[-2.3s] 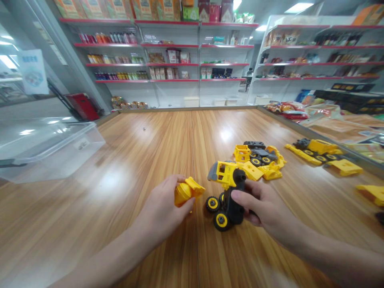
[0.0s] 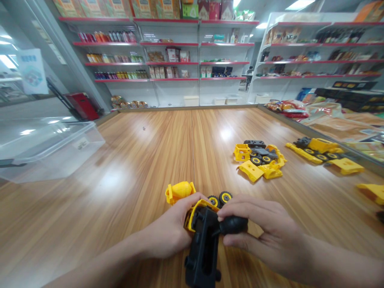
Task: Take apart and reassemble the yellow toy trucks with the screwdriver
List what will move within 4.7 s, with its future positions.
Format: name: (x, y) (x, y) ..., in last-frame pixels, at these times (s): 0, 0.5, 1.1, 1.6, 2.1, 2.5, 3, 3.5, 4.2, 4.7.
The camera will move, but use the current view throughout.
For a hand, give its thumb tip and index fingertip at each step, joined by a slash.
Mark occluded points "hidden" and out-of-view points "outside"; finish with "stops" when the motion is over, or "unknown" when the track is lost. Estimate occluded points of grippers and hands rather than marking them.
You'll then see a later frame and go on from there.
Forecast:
yellow toy truck cab: (196, 214) (195, 209) (195, 211) (197, 199) (198, 201) (201, 205) (202, 219) (199, 214) (198, 215) (192, 202)
black toy truck chassis: (203, 247) (205, 240) (205, 243) (215, 218) (219, 215) (223, 223) (230, 231) (225, 222) (226, 223) (216, 203)
black screwdriver: (231, 226) (234, 219) (234, 229) (235, 202) hidden hidden hidden hidden (246, 215) (243, 203)
gray cab roof: (187, 220) hidden hidden hidden (186, 200) (189, 206) (190, 222) (187, 215) (186, 215) (180, 202)
left hand: (206, 242)/(216, 218) (208, 237)/(211, 213) (200, 239)/(208, 216) (208, 206)/(209, 191) (205, 201)/(205, 200) (210, 206)/(207, 202) (214, 242)/(218, 202) (215, 231)/(214, 203) (217, 235)/(213, 209) (214, 216)/(204, 199)
right hand: (225, 241)/(222, 220) (223, 231)/(225, 214) (224, 243)/(223, 222) (230, 206)/(228, 210) (229, 208)/(230, 221) (229, 209)/(227, 223) (226, 215)/(230, 234) (229, 215)/(231, 231) (230, 219)/(232, 228) (233, 206)/(231, 209)

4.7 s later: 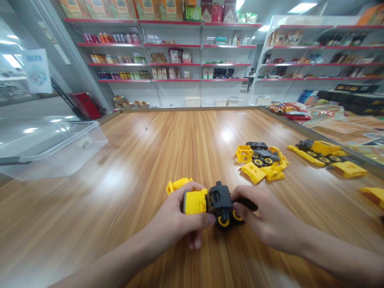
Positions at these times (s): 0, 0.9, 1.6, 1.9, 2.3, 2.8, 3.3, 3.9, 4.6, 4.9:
yellow toy truck cab: (196, 202) (202, 212) (204, 218) (210, 219) (211, 218) (205, 206) (207, 211) (208, 215) (211, 220) (211, 220)
black toy truck chassis: (220, 204) (226, 212) (251, 200) (251, 196) (250, 203) (245, 192) stops
black screwdriver: (246, 204) (249, 217) (255, 189) (255, 189) (254, 188) (247, 212) (248, 221) (247, 226) (254, 228) (253, 227)
dark gray cab seat insert: hidden hidden (210, 218) (211, 216) (210, 213) (207, 202) (207, 206) (206, 212) (209, 214) (209, 214)
gray cab roof: (183, 202) (190, 211) hidden hidden hidden hidden hidden hidden hidden hidden
left hand: (218, 217)/(207, 199) (226, 231)/(216, 212) (213, 224)/(211, 205) (205, 226)/(213, 203) (205, 211)/(218, 206) (206, 200)/(220, 202) (217, 211)/(219, 205) (217, 217)/(216, 212) (220, 214)/(218, 226) (220, 214)/(218, 229)
right hand: (235, 207)/(234, 210) (227, 238)/(218, 207) (249, 192)/(260, 205) (251, 184)/(263, 196) (254, 190)/(261, 197) (235, 210)/(242, 229) (233, 221)/(235, 236) (232, 227)/(232, 248) (236, 222)/(236, 236) (238, 220)/(235, 231)

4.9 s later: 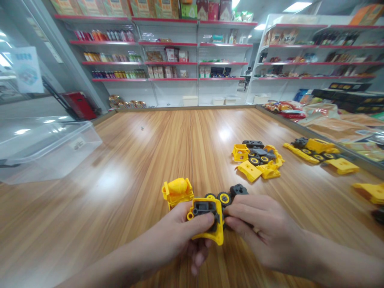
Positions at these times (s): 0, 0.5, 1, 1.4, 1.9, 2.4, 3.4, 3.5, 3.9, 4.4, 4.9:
yellow toy truck cab: (206, 220) (205, 218) (206, 220) (206, 220) (205, 218) (204, 216) (209, 214) (213, 217) (206, 213) (211, 223) (210, 211)
black screwdriver: (248, 226) (241, 218) (248, 222) (248, 222) (242, 218) (242, 215) (245, 205) (245, 212) (244, 215) (244, 224) (243, 216)
dark gray cab seat insert: (205, 214) (204, 212) (205, 213) (204, 213) (203, 212) (203, 211) (207, 210) (210, 214) (202, 214) (206, 233) (200, 225)
gray cab roof: hidden hidden hidden hidden hidden hidden hidden hidden (197, 192) (205, 202) (197, 192)
left hand: (215, 214)/(213, 229) (214, 213)/(210, 225) (215, 216)/(210, 231) (215, 215)/(210, 231) (215, 213)/(214, 227) (212, 209)/(212, 227) (211, 214)/(213, 213) (209, 211)/(215, 211) (200, 196)/(219, 204) (209, 211)/(221, 199) (200, 201)/(212, 189)
right hand: (233, 219)/(230, 230) (230, 221)/(230, 230) (229, 216)/(233, 234) (228, 216)/(234, 233) (225, 231)/(218, 210) (227, 217)/(220, 207) (233, 206)/(226, 207) (232, 213)/(224, 214) (227, 227)/(220, 217) (226, 240)/(235, 232) (218, 227)/(220, 205)

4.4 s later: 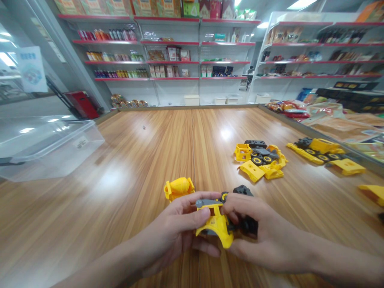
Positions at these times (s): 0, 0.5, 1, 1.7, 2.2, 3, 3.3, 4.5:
yellow toy truck cab: (214, 223) (213, 211) (212, 205) (203, 204) (214, 218) (198, 231) (200, 233) (205, 232)
black screwdriver: (248, 225) (246, 217) (254, 215) hidden hidden (249, 217) (249, 221) (250, 217)
dark gray cab seat insert: (209, 234) (203, 225) (226, 230) (239, 265) (235, 247) (236, 244) stops
gray cab roof: (208, 202) (200, 192) (196, 187) (196, 185) (206, 200) (207, 204) (208, 204) (214, 207)
small gray truck grille: (230, 229) hidden hidden (228, 207) stops
left hand: (212, 211)/(224, 199) (203, 201)/(215, 189) (196, 199)/(206, 179) (196, 193)/(204, 182) (213, 220)/(211, 187) (199, 196)/(216, 202) (200, 197)/(218, 202) (206, 196)/(225, 213)
right hand: (229, 241)/(239, 233) (221, 228)/(223, 206) (233, 224)/(239, 229) (269, 254)/(255, 257) (251, 268)/(246, 265) (234, 215)/(232, 227) (233, 219)/(237, 234) (232, 212)/(235, 225)

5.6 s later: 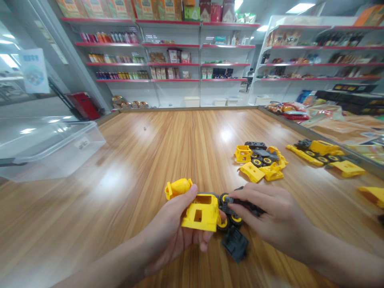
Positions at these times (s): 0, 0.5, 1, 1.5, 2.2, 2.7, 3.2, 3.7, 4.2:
yellow mixer drum cradle: (170, 194) (170, 194) (170, 194) (170, 194) (170, 194) (170, 194) (170, 194) (170, 194) (189, 194)
yellow toy truck cab: (200, 213) (201, 222) (204, 240) (206, 258) (207, 257) (205, 231) (201, 228) (205, 227) (201, 221)
black screwdriver: (250, 207) (251, 205) (253, 212) (256, 241) (251, 234) (248, 186) (236, 185) (224, 230) (227, 219)
gray cab roof: (209, 194) (208, 199) (213, 219) (227, 249) (224, 241) (230, 181) (216, 185) (212, 186) (212, 186)
left hand: (199, 187)/(219, 206) (208, 200)/(219, 205) (216, 231)/(228, 207) (232, 249)/(246, 249) (224, 235)/(229, 260) (208, 222)/(217, 205) (203, 217)/(203, 226) (202, 221)/(209, 225) (185, 192)/(187, 181)
right hand: (235, 205)/(229, 203) (244, 205)/(239, 206) (237, 220)/(224, 203) (237, 262)/(223, 235) (233, 281)/(219, 246) (231, 195)/(228, 177) (224, 188)/(224, 182) (212, 242)/(205, 218) (205, 243)/(204, 201)

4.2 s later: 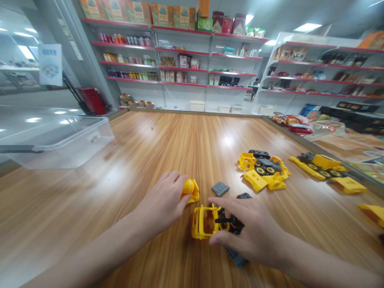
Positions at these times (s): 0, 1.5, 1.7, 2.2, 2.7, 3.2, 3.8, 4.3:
yellow toy mixer drum: (187, 187) (193, 191) (197, 197) (200, 212) (200, 206) hidden hidden hidden
yellow mixer drum cradle: (194, 195) (237, 173) (241, 178) (244, 179) (245, 179) (234, 184) (233, 191) (233, 191)
yellow toy truck cab: (205, 222) (204, 236) (204, 236) (207, 237) (203, 226) (200, 225) stops
black toy truck chassis: (245, 198) (245, 198) (245, 198) (245, 198) (245, 198) (254, 220) (254, 223) (256, 219)
black screwdriver: (232, 222) (254, 182) (253, 185) (255, 184) (255, 185) (249, 192) (260, 209) (261, 208)
small gray truck grille: (233, 212) (233, 212) (233, 212) (233, 212) (233, 212) (221, 217) hidden hidden
black and yellow toy wheel: (217, 204) (217, 204) (217, 204) (217, 204) (217, 204) (211, 206) (210, 210) (208, 205)
black and yellow toy wheel: (231, 203) (231, 203) (231, 203) (231, 203) (231, 203) (225, 209) stops
black and yellow toy wheel: (226, 224) (226, 224) (226, 224) (226, 224) (226, 224) (222, 230) stops
black and yellow toy wheel: (240, 221) (240, 221) (240, 221) (240, 221) (240, 221) (238, 233) (236, 246) (236, 246)
left hand: (191, 192)/(193, 182) (196, 197)/(201, 189) (202, 202)/(205, 190) (213, 260)/(230, 219) (208, 241)/(225, 216) (203, 237)/(223, 217) (205, 253)/(225, 223) (211, 237)/(228, 215)
right hand: (210, 243)/(210, 203) (244, 179)/(244, 172) (246, 181)/(247, 177) (248, 181)/(249, 176) (249, 182)/(250, 178) (238, 191)/(238, 189) (249, 227)/(248, 210) (251, 219)/(255, 220)

